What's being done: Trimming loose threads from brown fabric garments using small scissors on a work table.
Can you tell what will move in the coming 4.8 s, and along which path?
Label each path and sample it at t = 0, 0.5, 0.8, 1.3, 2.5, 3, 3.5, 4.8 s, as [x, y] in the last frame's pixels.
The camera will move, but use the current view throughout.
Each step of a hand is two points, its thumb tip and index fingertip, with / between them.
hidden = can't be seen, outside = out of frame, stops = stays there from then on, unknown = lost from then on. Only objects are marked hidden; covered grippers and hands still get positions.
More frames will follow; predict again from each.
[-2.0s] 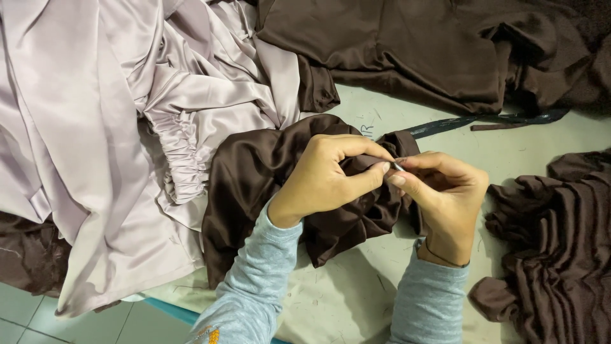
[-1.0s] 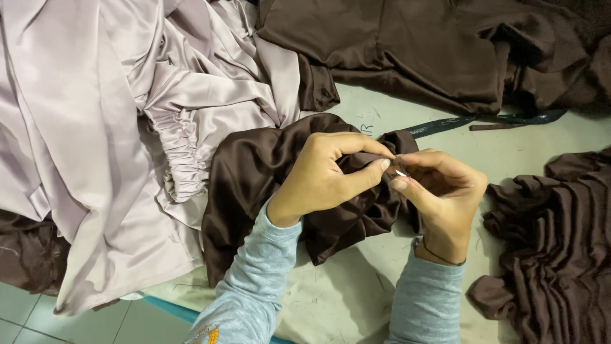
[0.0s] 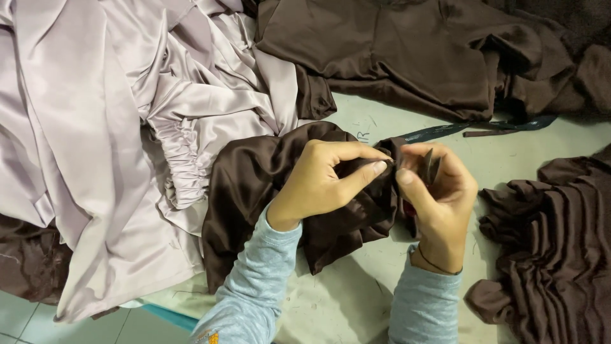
dark brown satin garment: [318, 225] [320, 225] [320, 226] [323, 220] [335, 198] [333, 201] [336, 198] [334, 190]
small red-handled scissors: [428, 176] [402, 188] [402, 192] [407, 187] [428, 181] [424, 158] [457, 160] [427, 171]
left hand: [380, 163]/[392, 160] [384, 169]/[396, 166] [385, 172]/[397, 169] [379, 152]/[388, 144] [345, 114]/[344, 110] [360, 120]/[359, 133] [355, 123]/[365, 127] [312, 112]/[323, 86]
right hand: [403, 166]/[405, 145] [400, 180]/[406, 152] [399, 177]/[414, 164] [407, 172]/[410, 145] [445, 142]/[437, 130] [406, 136]/[405, 132] [435, 143]/[423, 134] [434, 137]/[410, 124]

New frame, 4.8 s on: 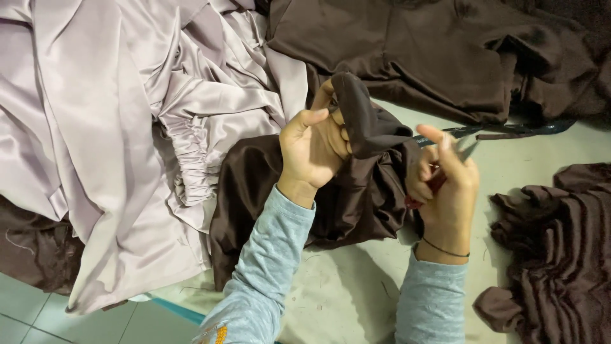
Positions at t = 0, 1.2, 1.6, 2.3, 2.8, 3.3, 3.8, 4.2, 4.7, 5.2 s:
dark brown satin garment: [344, 191] [352, 210] [352, 223] [354, 201] [358, 225] [353, 236] [358, 254] [376, 288] [371, 297] [357, 302]
small red-handled scissors: [439, 174] [529, 195] [513, 186] [482, 167] [469, 259] outside [516, 342] hidden hidden hidden
left hand: [324, 111]/[335, 86] [387, 172]/[395, 115] [374, 195]/[378, 159] [304, 178]/[309, 169] [290, 262]/[286, 242] [333, 297]/[362, 289] [282, 289]/[268, 251] [267, 296]/[258, 264] [356, 287]/[343, 272] [287, 328]/[288, 302]
right hand: [449, 140]/[423, 125] [551, 189]/[554, 181] unknown

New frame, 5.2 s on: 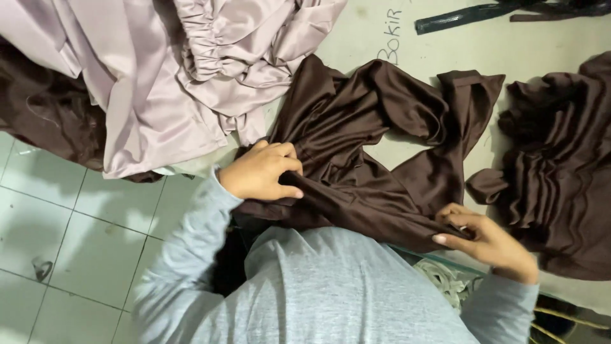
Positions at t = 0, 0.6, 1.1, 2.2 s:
dark brown satin garment: [363, 177] [391, 109] [503, 3] [399, 95]
left hand: [300, 195]/[300, 177] [292, 148]/[293, 139] [322, 80]/[332, 78] [295, 56]/[292, 47]
right hand: [436, 238]/[446, 240] [476, 109]/[482, 122] outside [433, 143]/[446, 133]

